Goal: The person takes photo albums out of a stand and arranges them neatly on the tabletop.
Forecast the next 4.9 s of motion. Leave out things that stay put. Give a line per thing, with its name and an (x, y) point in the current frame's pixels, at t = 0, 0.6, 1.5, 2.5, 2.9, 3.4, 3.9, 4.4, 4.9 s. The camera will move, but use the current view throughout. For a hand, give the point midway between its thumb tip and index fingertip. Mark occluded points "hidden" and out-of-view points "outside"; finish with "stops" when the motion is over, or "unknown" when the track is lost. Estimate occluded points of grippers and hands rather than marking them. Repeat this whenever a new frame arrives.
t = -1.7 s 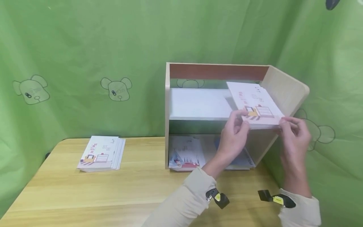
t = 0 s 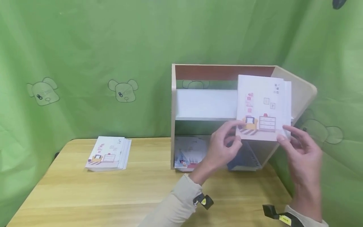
stack of albums with yellow armchair cover: (263, 108) (263, 109) (249, 110) (226, 111) (216, 111) (206, 113) (194, 115) (184, 116) (176, 116)
left hand: (251, 131) (247, 134) (233, 137) (209, 139) (200, 139) (190, 140) (179, 142) (170, 141) (161, 140)
right hand: (289, 132) (289, 134) (277, 137) (254, 137) (245, 138) (235, 139) (226, 138) (216, 137) (207, 137)

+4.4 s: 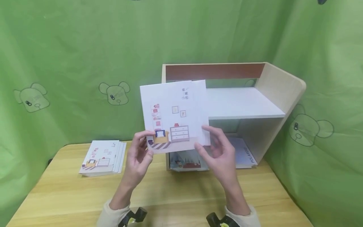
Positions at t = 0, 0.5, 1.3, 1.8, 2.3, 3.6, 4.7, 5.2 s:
stack of albums with yellow armchair cover: (175, 117) (167, 117) (156, 116) (145, 118) (138, 117) (130, 118) (131, 119) (132, 120)
left hand: (162, 143) (153, 141) (141, 141) (132, 141) (123, 139) (114, 138) (117, 138) (119, 138)
right hand: (208, 137) (200, 136) (188, 137) (177, 137) (170, 137) (160, 135) stops

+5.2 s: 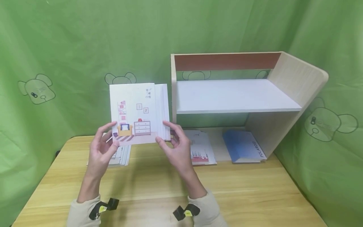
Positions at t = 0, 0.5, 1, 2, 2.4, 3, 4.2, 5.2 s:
stack of albums with yellow armchair cover: (140, 114) (140, 116) (140, 116) (141, 122) (141, 124) (141, 128) (140, 133) (142, 137)
left hand: (127, 132) (127, 132) (127, 133) (129, 137) (130, 139) (130, 140) (131, 143) (134, 147)
right hand: (169, 130) (169, 130) (168, 131) (168, 136) (168, 138) (166, 140) (164, 143) (165, 146)

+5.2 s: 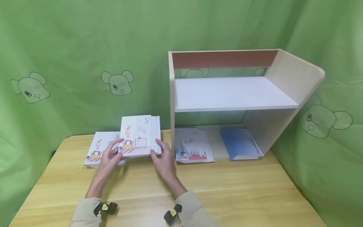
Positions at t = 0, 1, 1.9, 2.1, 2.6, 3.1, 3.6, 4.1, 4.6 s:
stack of albums with yellow armchair cover: (140, 136) (142, 140) (142, 144) stops
left hand: (132, 146) (136, 149) (138, 152) stops
right hand: (163, 144) (164, 147) (165, 148) (165, 149) (165, 150) (165, 152) (165, 155) (166, 154) (169, 156)

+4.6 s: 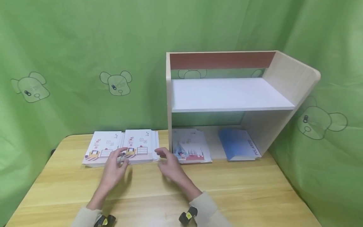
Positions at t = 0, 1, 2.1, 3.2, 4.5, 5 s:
left hand: (138, 153) (157, 154) (177, 158) (186, 157) stops
right hand: (167, 156) (179, 159) (197, 160) (217, 159) (214, 155) (214, 158)

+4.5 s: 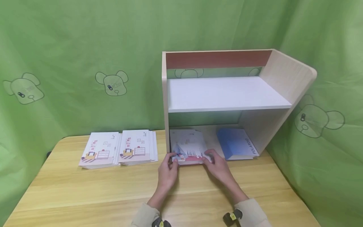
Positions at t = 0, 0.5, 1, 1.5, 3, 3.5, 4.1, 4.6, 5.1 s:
stack of albums with blue tent cover: (189, 147) (189, 149) (190, 153) (191, 155) (197, 156) (200, 154) (201, 152) (201, 151) (197, 148)
left hand: (186, 156) (186, 158) (188, 162) (188, 163) (191, 169) (193, 168) (192, 167) (191, 165) (187, 164)
right hand: (212, 155) (212, 158) (214, 161) (214, 163) (221, 166) (226, 166) stops

